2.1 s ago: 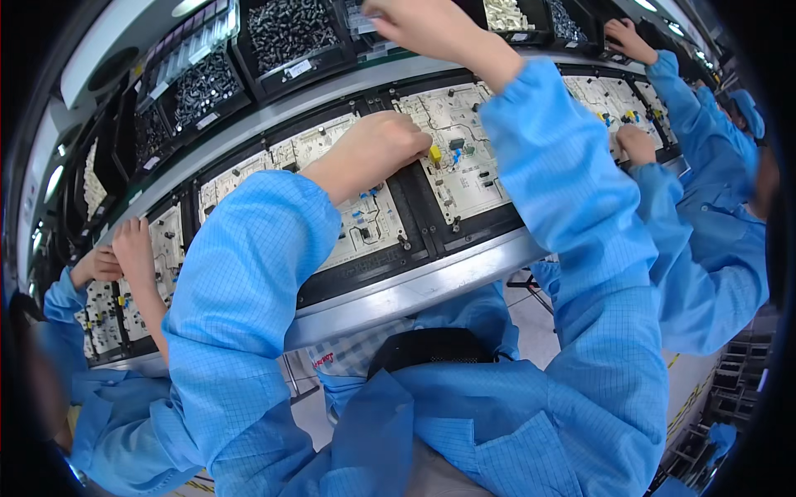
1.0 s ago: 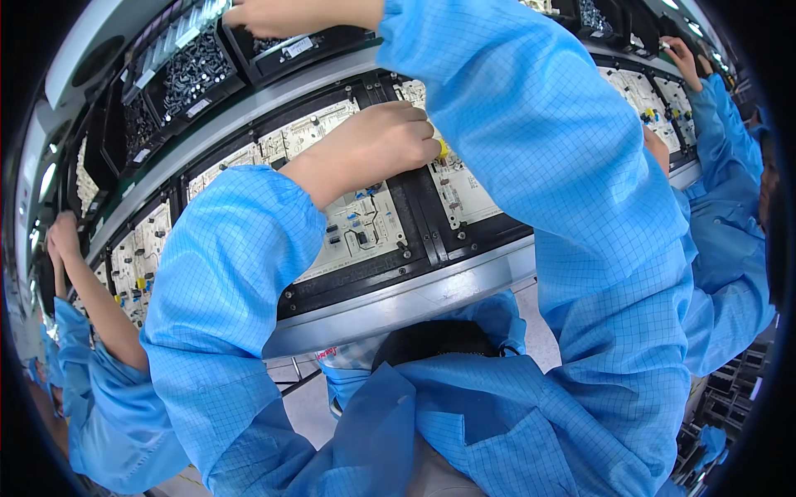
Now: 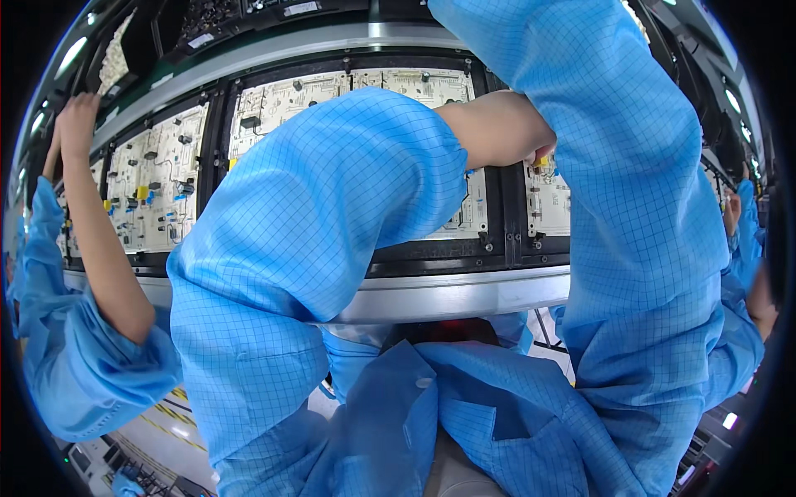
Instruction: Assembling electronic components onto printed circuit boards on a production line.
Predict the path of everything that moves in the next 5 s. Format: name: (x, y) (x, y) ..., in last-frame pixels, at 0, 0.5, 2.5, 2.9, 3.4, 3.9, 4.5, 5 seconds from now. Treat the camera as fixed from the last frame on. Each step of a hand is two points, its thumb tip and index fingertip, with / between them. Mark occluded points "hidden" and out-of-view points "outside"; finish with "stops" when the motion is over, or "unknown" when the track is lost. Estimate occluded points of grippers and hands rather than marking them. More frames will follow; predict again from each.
black rectangular component: hidden hidden hidden hidden hidden (553, 104) (534, 112) (539, 116)
left hand: (527, 155)/(531, 152) (515, 69)/(520, 52) outside outside outside (544, 97)/(544, 87) (527, 107)/(529, 101) (530, 117)/(532, 108)
right hand: outside outside (588, 229)/(593, 218) (588, 231)/(592, 218) (587, 227)/(589, 216) (586, 219)/(594, 214) (582, 10)/(587, 1) outside

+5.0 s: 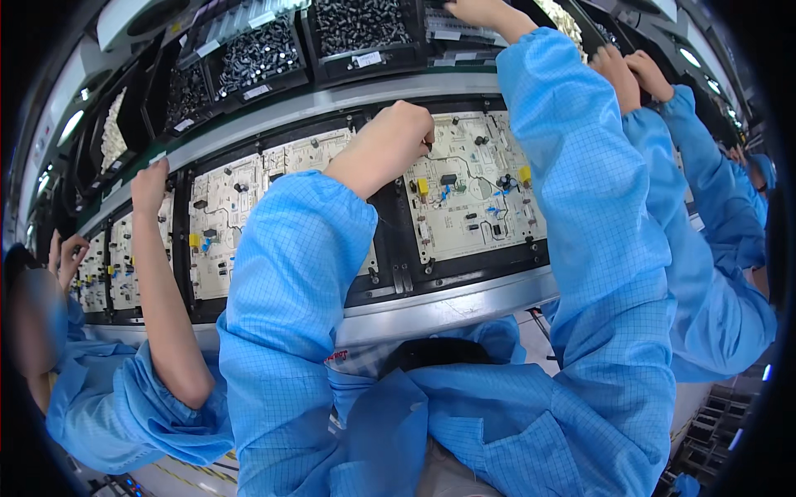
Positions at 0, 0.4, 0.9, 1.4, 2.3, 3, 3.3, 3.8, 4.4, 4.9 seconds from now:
small dark cylindrical capacitor: hidden hidden hidden hidden hidden hidden hidden (477, 150) (490, 176) hidden
left hand: (423, 150)/(426, 140) (422, 157)/(423, 130) (381, 109)/(375, 77) (221, 67)/(210, 60) (193, 94)/(193, 89) (194, 107)/(203, 97) (248, 80)/(253, 65) (479, 162)/(473, 144) (487, 186)/(489, 169) (508, 158)/(509, 150)
right hand: (446, 4)/(444, 1) (446, 4)/(450, 2) (443, 0)/outside outside (521, 137)/(513, 128) (514, 133)/(505, 125) (515, 135)/(508, 126) (508, 118)/(502, 102) (399, 36)/(391, 29) (407, 37)/(399, 36)

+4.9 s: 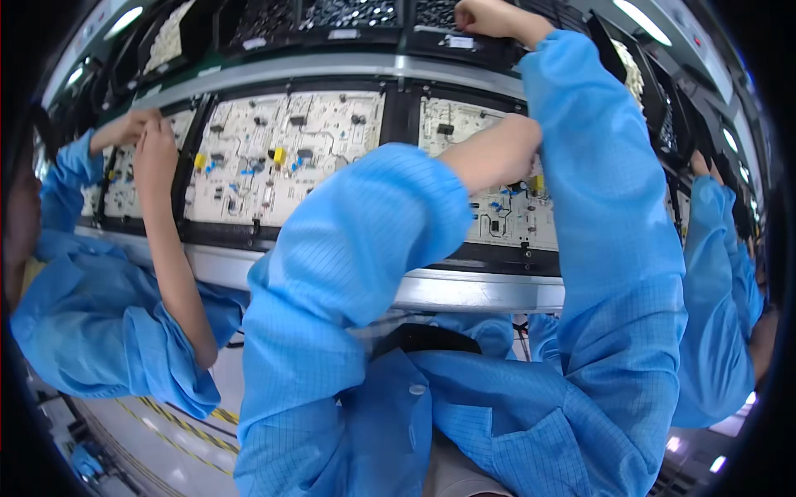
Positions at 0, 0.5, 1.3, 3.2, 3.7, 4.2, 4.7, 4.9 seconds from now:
left hand: (523, 163)/(526, 157) (538, 170)/(540, 167) (521, 165)/(521, 160) (363, 17)/(359, 15) (364, 6)/(356, 3) (497, 54)/(490, 53) (563, 215)/(563, 208) (559, 183)/(561, 193)
right hand: (459, 29)/(452, 26) (466, 26)/(460, 24) (595, 88)/(588, 68) (567, 157)/(569, 150) (580, 144)/(582, 137) (596, 134)/(597, 125) (581, 38)/(578, 32) (552, 31)/(553, 26)

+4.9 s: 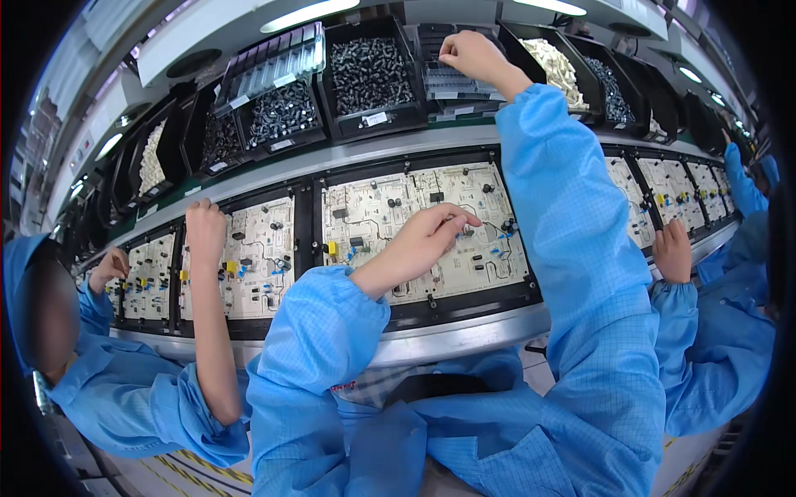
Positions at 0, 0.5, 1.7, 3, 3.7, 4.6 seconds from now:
silver-topped black capacitor: (466, 227) (446, 222) (487, 223) (487, 218) (489, 259) hidden
left hand: (464, 221)/(476, 227) (449, 207)/(459, 221) (487, 227)/(484, 216) (487, 224)/(491, 208) (489, 266)/(492, 254) (496, 274)/(499, 267)
right hand: (444, 58)/(446, 52) (440, 50)/(445, 47) (543, 129)/(546, 119) (545, 174)/(538, 167) (540, 182)/(535, 161) (533, 86)/(533, 78)

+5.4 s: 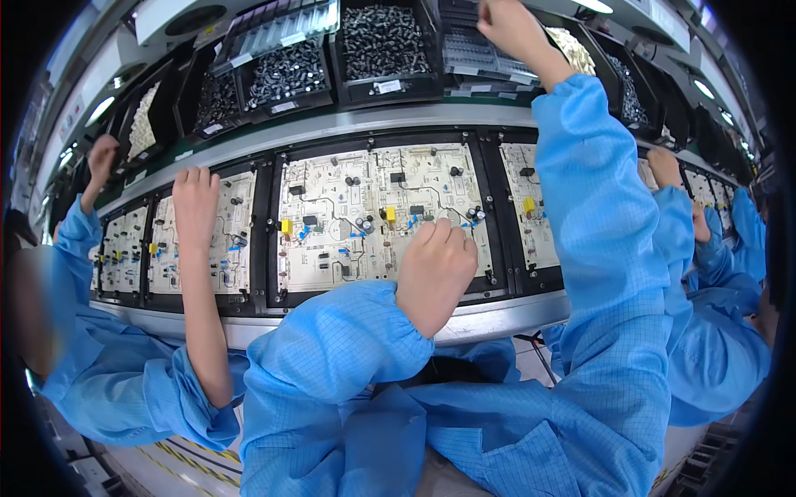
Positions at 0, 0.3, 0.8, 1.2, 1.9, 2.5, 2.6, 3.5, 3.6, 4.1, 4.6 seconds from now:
small black capacitor: hidden hidden (476, 85) (568, 209) (553, 158) (551, 161) (550, 162) (551, 164) (550, 164) hidden hidden
left hand: (457, 258)/(458, 254) (460, 265)/(458, 264) (227, 85)/(222, 84) (234, 104)/(230, 105) (230, 96)/(229, 95) (217, 83)/(220, 80) (221, 70)/(229, 71) (509, 199)/(510, 192) (508, 203)/(508, 194) stops
right hand: (476, 25)/(483, 23) (393, 39)/(392, 37) (477, 90)/(475, 76) (571, 213)/(570, 206) (557, 160)/(556, 156) (557, 165)/(555, 159) (557, 166)/(557, 160) (554, 168)/(556, 161) (554, 168)/(555, 161) (559, 118)/(559, 112) (559, 89)/(558, 85)

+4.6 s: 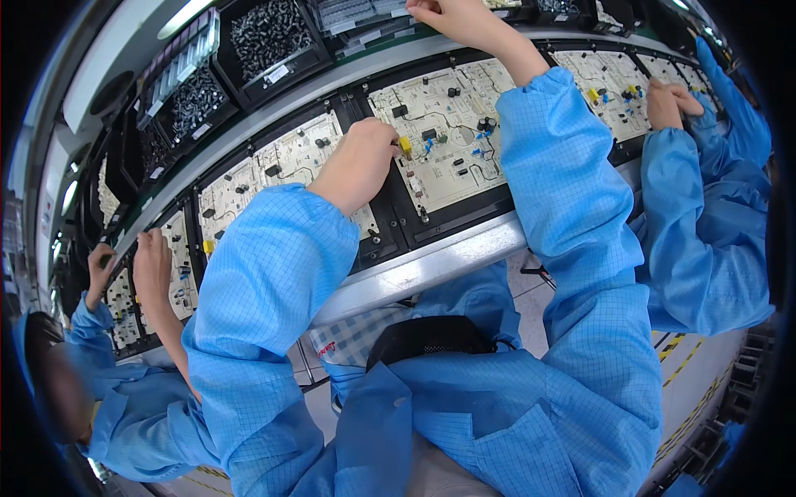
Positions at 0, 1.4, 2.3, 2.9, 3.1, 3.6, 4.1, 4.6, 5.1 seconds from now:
black rectangular component: hidden hidden hidden outside (501, 50) (491, 72) (482, 81) (485, 83) hidden
left hand: (396, 151)/(394, 142) (396, 150)/(392, 136) (240, 66)/(230, 71) (219, 92)/(211, 100) (211, 88)/(210, 93) (210, 105)/(208, 100) (214, 98)/(210, 97) (222, 67)/(221, 65) (341, 104)/(356, 91)
right hand: (414, 8)/(417, 5) outside outside (436, 4)/outside (505, 54)/(500, 45) (500, 76)/(493, 68) (488, 84)/(480, 76) (492, 88)/(483, 75) (344, 21)/(338, 21)

